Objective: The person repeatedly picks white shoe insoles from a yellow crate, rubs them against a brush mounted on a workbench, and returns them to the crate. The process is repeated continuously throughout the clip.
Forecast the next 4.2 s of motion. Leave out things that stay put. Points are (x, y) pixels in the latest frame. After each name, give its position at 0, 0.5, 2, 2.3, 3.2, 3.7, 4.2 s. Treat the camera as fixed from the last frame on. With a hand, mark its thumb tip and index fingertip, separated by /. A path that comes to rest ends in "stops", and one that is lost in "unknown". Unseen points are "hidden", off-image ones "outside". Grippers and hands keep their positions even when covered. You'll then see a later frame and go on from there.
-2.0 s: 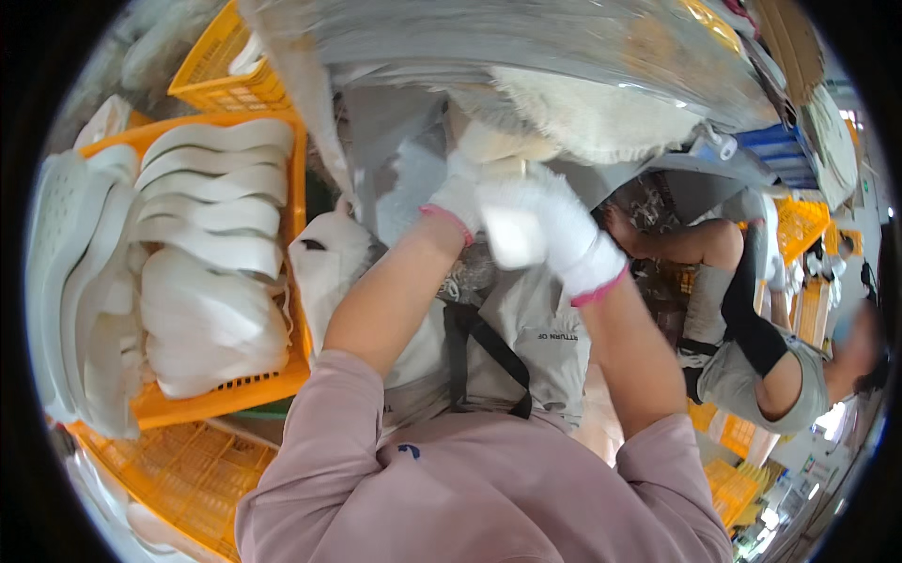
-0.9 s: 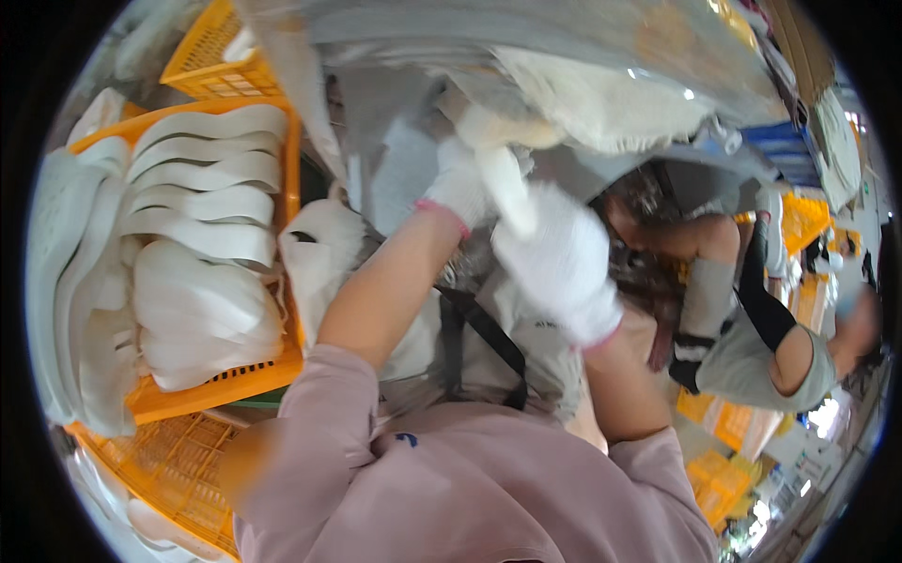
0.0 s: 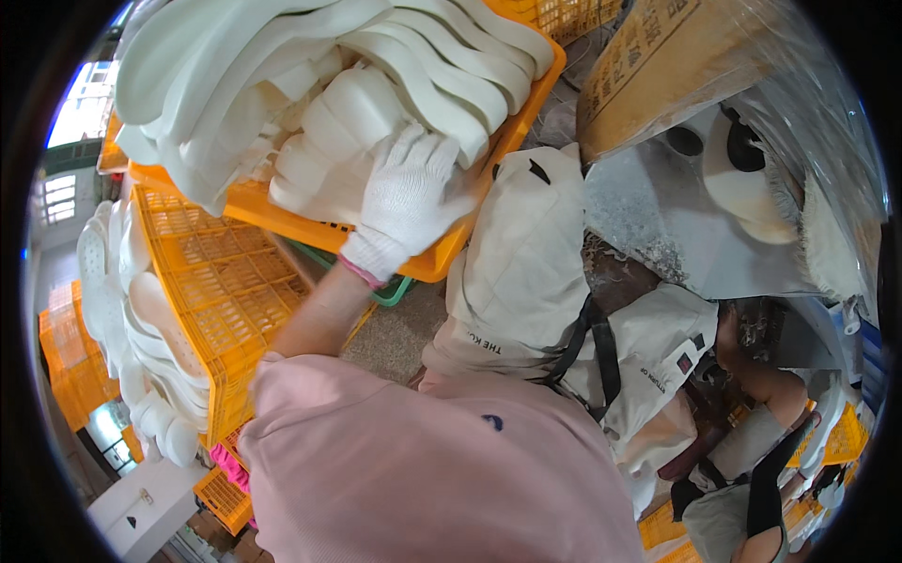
white shoe insole: hidden hidden (660, 380) (653, 362) (724, 336) (709, 228) (768, 240)
white shoe insole: hidden hidden hidden (337, 65) (336, 132) stops
left hand: (479, 202)/(477, 158) (400, 115)/(403, 105) (661, 295)/(700, 230) (409, 165)/(373, 81) (731, 290)/(730, 280) (678, 208)/(675, 179) (762, 207)/(748, 203)
right hand: (638, 453)/(656, 446) (569, 327)/(586, 288) (713, 409)/(714, 392) (701, 402)/(707, 387) (705, 396)/(736, 383) (767, 247)/(768, 243) (767, 274)/(793, 277)

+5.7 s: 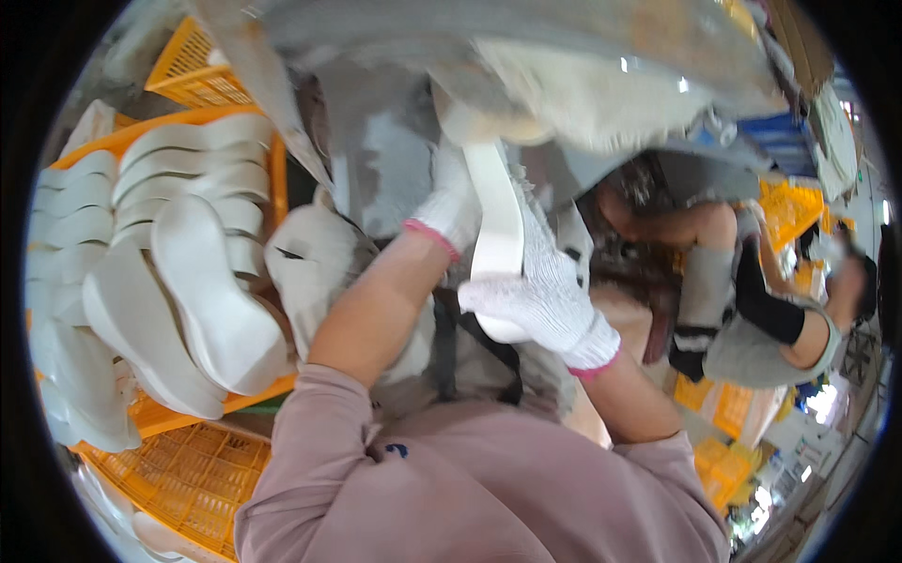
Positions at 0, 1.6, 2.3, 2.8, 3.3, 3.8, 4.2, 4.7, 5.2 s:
white shoe insole: (496, 225) (564, 214) hidden hidden hidden hidden hidden hidden hidden
white shoe insole: (144, 331) (144, 331) (319, 292) (607, 286) (601, 205) (587, 179) (489, 196) (489, 211) (474, 161)
white shoe insole: hidden hidden (206, 448) (160, 320) stops
left hand: (459, 114)/(484, 118) (469, 182)/(474, 186) (190, 440)/(126, 365) (431, 313)/(402, 262) (555, 121)/(560, 118) (553, 143)/(548, 138) (518, 177)/(499, 164) (448, 123)/(508, 141) (447, 121)/(447, 126)
right hand: (464, 251)/(475, 205) (586, 307)/(581, 284) (342, 467)/(281, 363) (561, 313)/(597, 266) (625, 236)/(631, 201) (597, 196)/(640, 159) (567, 120)/(577, 107) (510, 262)/(503, 217) (466, 203)/(488, 169)

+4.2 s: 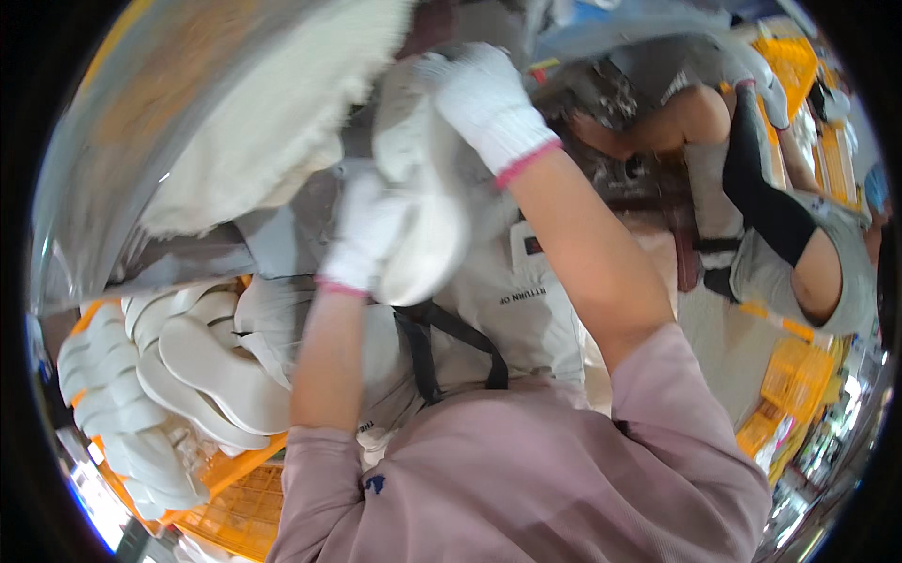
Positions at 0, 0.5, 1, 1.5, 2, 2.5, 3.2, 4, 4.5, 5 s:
white shoe insole: (420, 190) (421, 205) (399, 159) (395, 159) (430, 218) (401, 164) (409, 156) hidden hidden hidden
white shoe insole: (190, 408) (190, 408) (190, 408) (190, 408) (190, 408) (190, 408) (190, 408) (190, 408) (199, 405) (438, 248)
left hand: (424, 164)/(410, 157) (319, 160)/(387, 139) (347, 142)/(356, 142) (348, 141)/(366, 126) (331, 137)/(369, 137) (337, 140)/(365, 126) (314, 138)/(340, 127) (485, 254)/(474, 243) (202, 400)/(173, 407) (383, 257)/(387, 223)
right hand: (422, 89)/(444, 63) (423, 265)/(395, 224) (362, 225)/(367, 184) (350, 209)/(359, 175) (346, 270)/(338, 227) (353, 241)/(359, 189) (373, 243)/(378, 229) (619, 281)/(625, 263) (573, 195)/(572, 190) (523, 286)/(516, 251)

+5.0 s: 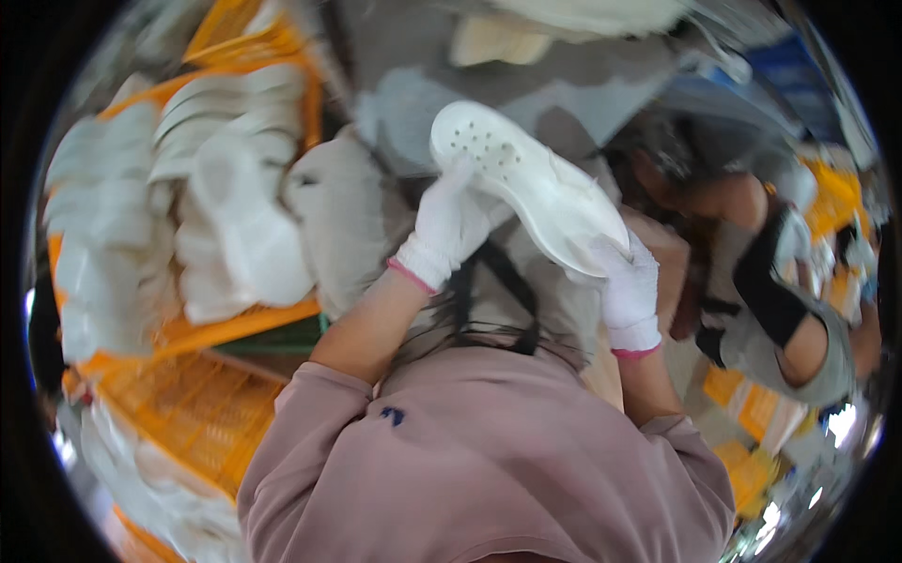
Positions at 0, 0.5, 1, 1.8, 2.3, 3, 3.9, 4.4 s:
white shoe insole: (533, 186) (537, 84) (592, 70) (504, 127) (509, 126) (505, 124) (520, 141) (542, 149)
left hand: (484, 171)/(493, 148) (490, 81)/(473, 66) (573, 72)/(554, 60) (465, 55)/(513, 62) (490, 83)/(508, 83) (491, 67)/(514, 61) (474, 63)/(510, 69) (474, 65)/(503, 61)
right hand: (593, 246)/(589, 221) (588, 77)/(593, 69) (601, 107)/(644, 84) (512, 163)/(511, 120) (471, 121)/(490, 118) (484, 165)/(513, 122) (514, 188)/(526, 165) (552, 246)/(548, 214)

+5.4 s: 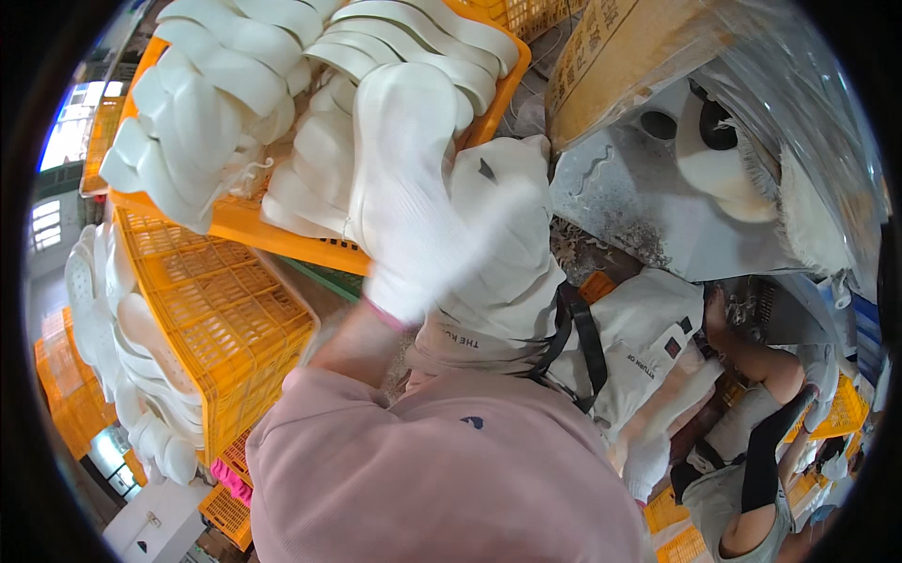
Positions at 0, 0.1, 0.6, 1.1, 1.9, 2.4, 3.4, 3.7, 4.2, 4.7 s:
white shoe insole: (403, 148) (410, 149) (381, 222) (328, 100) (329, 141) stops
white shoe insole: hidden hidden (429, 221) (675, 332) (689, 206) (745, 217) (668, 231) (670, 241) (657, 255) (683, 205)
left hand: (531, 191)/(488, 131) (461, 158)/(398, 101) (397, 249)/(370, 179) (411, 119)/(347, 89) (659, 183)/(656, 167) (736, 204)/(715, 192) (679, 175)/(684, 179) (674, 183)/(690, 195) (666, 163)/(690, 184) (668, 172)/(684, 179)
right hand: (642, 421)/(662, 412) (647, 409)/(664, 399) (417, 351)/(448, 217) (633, 383)/(688, 349) (738, 229)/(742, 224) (742, 252)/(768, 252) (665, 250)/(692, 228) (662, 227)/(671, 220) (627, 282)/(680, 250) (663, 210)/(695, 211)

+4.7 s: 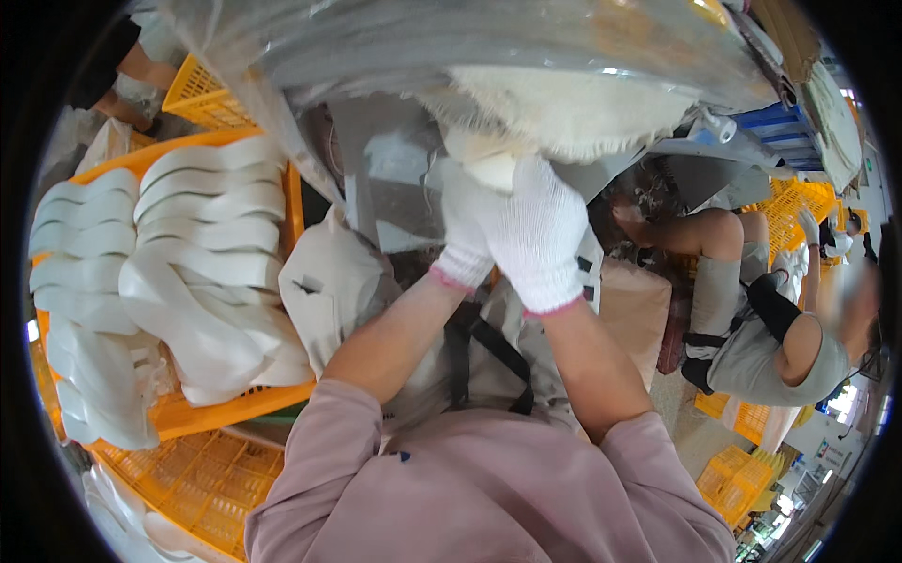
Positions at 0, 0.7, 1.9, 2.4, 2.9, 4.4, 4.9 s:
white shoe insole: (187, 321) (187, 321) (187, 321) (187, 321) (382, 308) (581, 171) (498, 201)
white shoe insole: (493, 172) (533, 258) (521, 217) (633, 265) hidden hidden hidden
left hand: (461, 153)/(488, 143) (459, 156)/(499, 152) (477, 147)/(502, 145) (405, 276)/(372, 249) (333, 340)/(326, 279) (557, 149)/(559, 148) (463, 137)/(494, 142)
right hand: (468, 195)/(505, 170) (561, 309)/(555, 288) (535, 231)/(529, 204) (596, 319)/(590, 290) (538, 328)/(500, 326) (595, 225)/(599, 192) (501, 218)/(513, 179)

